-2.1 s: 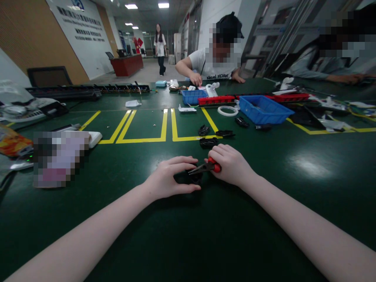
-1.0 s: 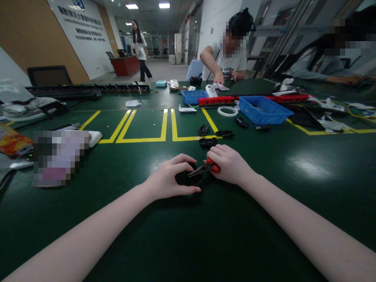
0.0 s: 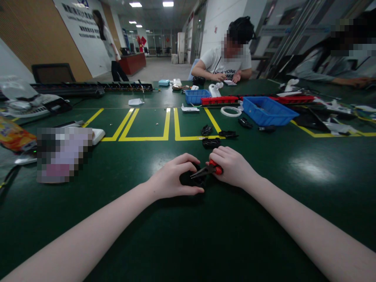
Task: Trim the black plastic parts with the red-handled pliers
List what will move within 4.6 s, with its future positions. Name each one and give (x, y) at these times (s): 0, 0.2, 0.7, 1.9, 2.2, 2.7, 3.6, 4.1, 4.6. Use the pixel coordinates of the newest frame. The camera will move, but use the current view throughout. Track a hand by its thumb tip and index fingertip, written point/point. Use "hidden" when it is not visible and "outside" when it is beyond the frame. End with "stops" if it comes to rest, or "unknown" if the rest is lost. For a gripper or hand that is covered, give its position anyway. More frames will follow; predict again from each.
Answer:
left hand: (201, 193)/(197, 177) (201, 192)/(197, 177) (201, 189)/(196, 175) (200, 187)/(194, 175) (200, 188)/(195, 174) (200, 187)/(196, 174) (198, 187)/(197, 173) (198, 188)/(196, 175) (200, 187)/(192, 170)

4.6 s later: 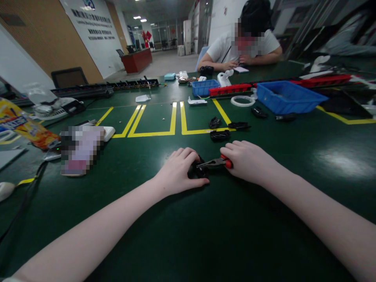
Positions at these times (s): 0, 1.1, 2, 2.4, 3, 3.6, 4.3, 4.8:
red-handled pliers: (220, 163) (225, 157) (221, 161) stops
black plastic part: (198, 170) (201, 162) (206, 167) (205, 165) stops
left hand: (208, 181)/(200, 164) (208, 175)/(206, 158) (214, 183)/(207, 166) (213, 182)/(207, 164) (212, 180)/(206, 162) (211, 180)/(205, 163) (211, 180)/(202, 165) (211, 181)/(202, 164)

